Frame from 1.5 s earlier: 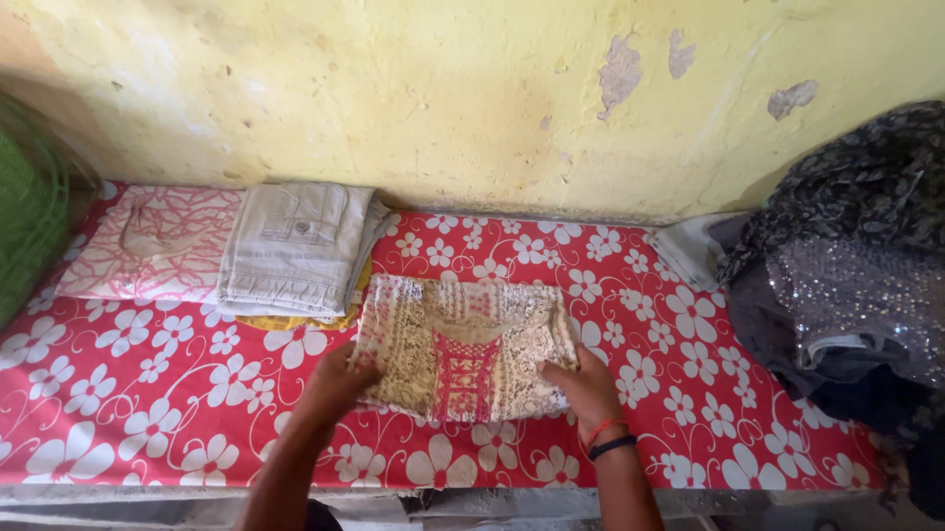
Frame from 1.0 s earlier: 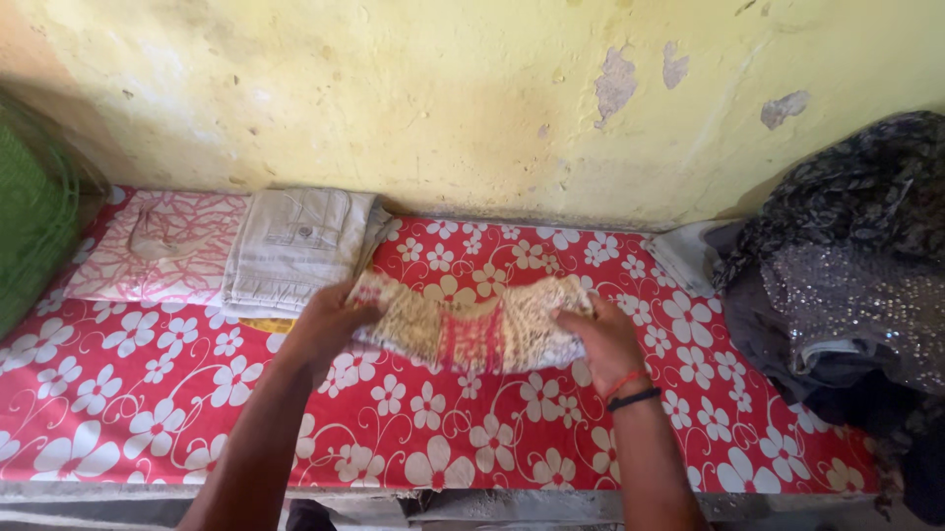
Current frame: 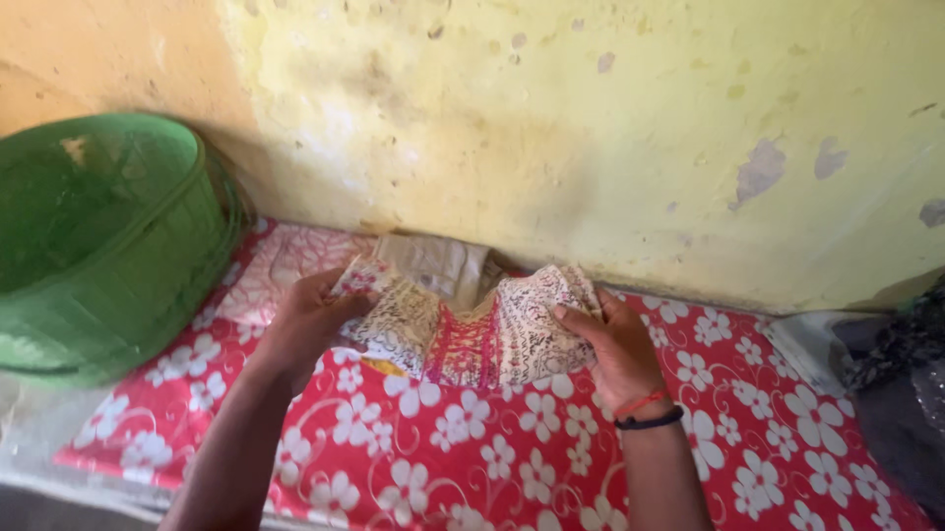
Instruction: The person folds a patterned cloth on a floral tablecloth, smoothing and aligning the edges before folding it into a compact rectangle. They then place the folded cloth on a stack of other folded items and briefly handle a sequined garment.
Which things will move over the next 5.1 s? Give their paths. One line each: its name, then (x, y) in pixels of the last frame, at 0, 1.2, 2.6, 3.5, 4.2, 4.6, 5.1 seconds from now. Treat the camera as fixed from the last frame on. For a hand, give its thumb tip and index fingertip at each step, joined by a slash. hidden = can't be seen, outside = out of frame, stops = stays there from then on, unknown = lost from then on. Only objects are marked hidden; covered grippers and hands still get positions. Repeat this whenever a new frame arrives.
cream patterned cloth with pink embroidery: (465, 327) (331, 261) (353, 283) (299, 249) stops
folded beige trousers: (436, 265) (436, 265) (459, 306) (435, 283) stops
left hand: (372, 301)/(381, 290) (256, 288)/(257, 249) (302, 264)/(287, 253) (294, 258)/(273, 212) (318, 265)/(309, 232) (316, 256)/(312, 230) (435, 312)/(416, 267)
right hand: (564, 313)/(556, 296) (395, 291)/(408, 284) (469, 293)/(490, 313) (378, 274)/(379, 239) (352, 261)/(374, 238) (368, 254)/(383, 230) (481, 297)/(505, 307)

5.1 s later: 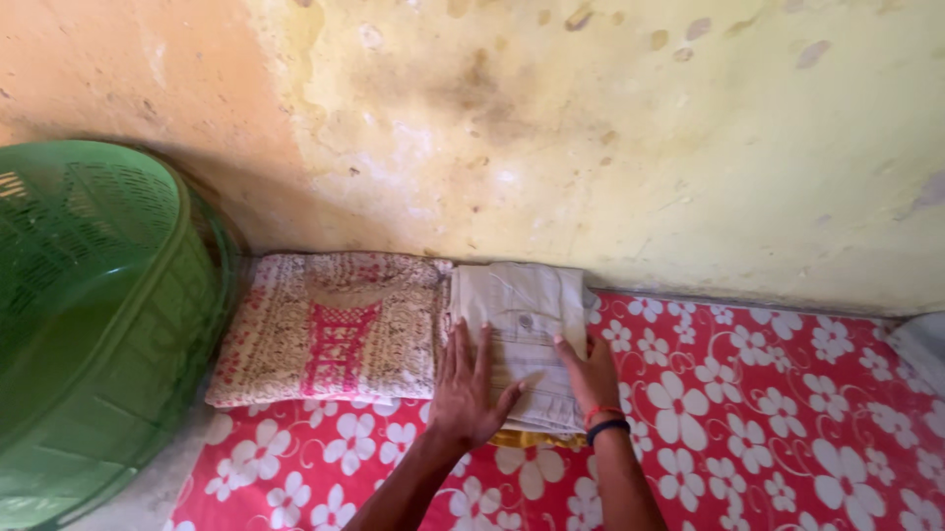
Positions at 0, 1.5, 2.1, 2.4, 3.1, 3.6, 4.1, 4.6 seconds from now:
left hand: (524, 380)/(481, 321) (331, 352)/(303, 311) (342, 354)/(319, 312) (415, 374)/(400, 324) (412, 374)/(392, 328) (540, 377)/(527, 323) (549, 379)/(543, 330) (655, 434)/(646, 380)
right hand: (558, 339)/(579, 339) (370, 376)/(388, 333) (387, 420)/(402, 368) (473, 403)/(473, 360) (541, 370)/(559, 332) (541, 376)/(553, 339) (658, 417)/(667, 379) (710, 432)/(720, 398)

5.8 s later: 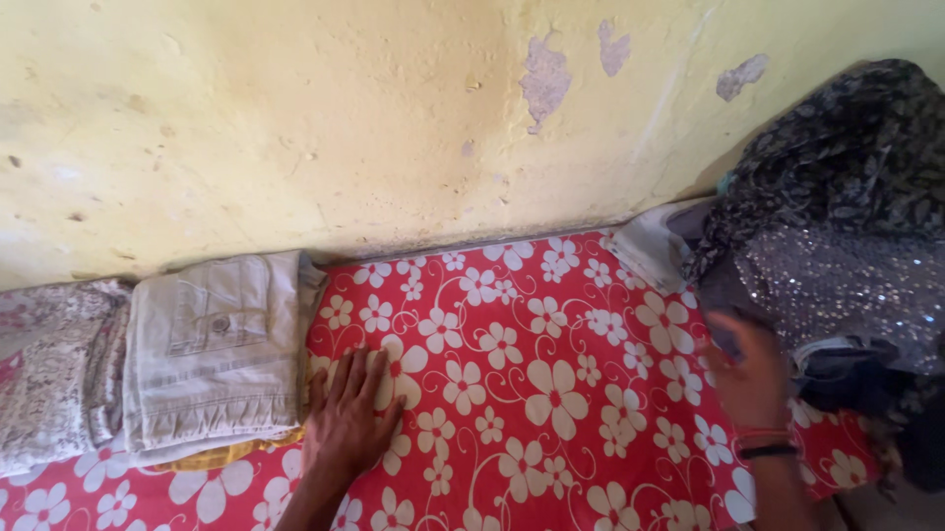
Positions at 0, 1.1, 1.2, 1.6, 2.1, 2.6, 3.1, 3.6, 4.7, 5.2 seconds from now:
dark patterned dress with sequined top: (842, 229) hidden hidden (604, 299) (319, 310) (283, 308) (299, 288) (288, 344) (287, 332) (317, 336)
left hand: (400, 399)/(379, 344) (429, 394)/(395, 331) (475, 392)/(429, 312) (312, 131)/(371, 108) outside unknown

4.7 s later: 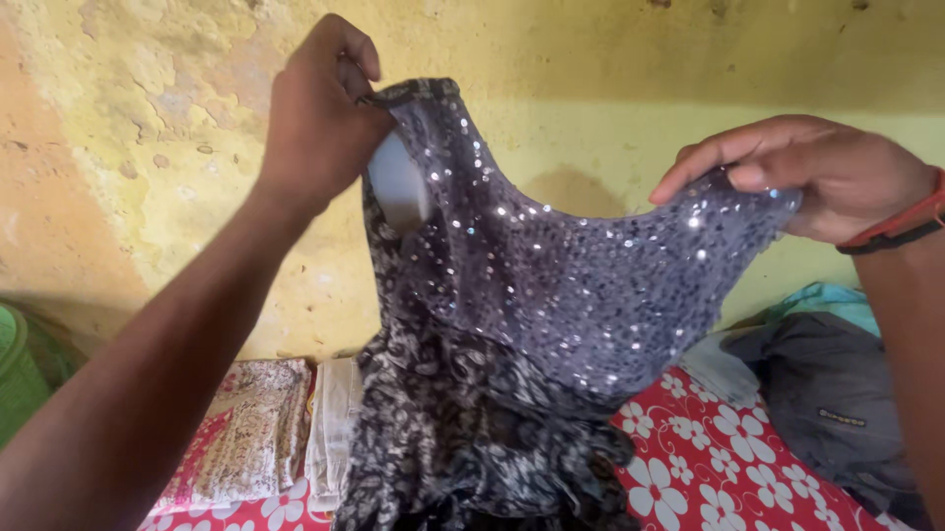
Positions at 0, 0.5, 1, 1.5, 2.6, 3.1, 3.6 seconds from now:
dark patterned dress with sequined top: (502, 354) (510, 365) (517, 342) (487, 340) (520, 358) (448, 352) (490, 453)
left hand: (389, 113)/(383, 86) (353, 108)/(349, 137) (298, 3)/(386, 53) (379, 86)/(376, 88) (461, 513)/(418, 424) (149, 421)/(139, 418) (359, 366)/(368, 333)
right hand: (738, 181)/(680, 191) (715, 217)/(711, 215) (790, 68)/(738, 110) (697, 193)/(674, 175) unknown

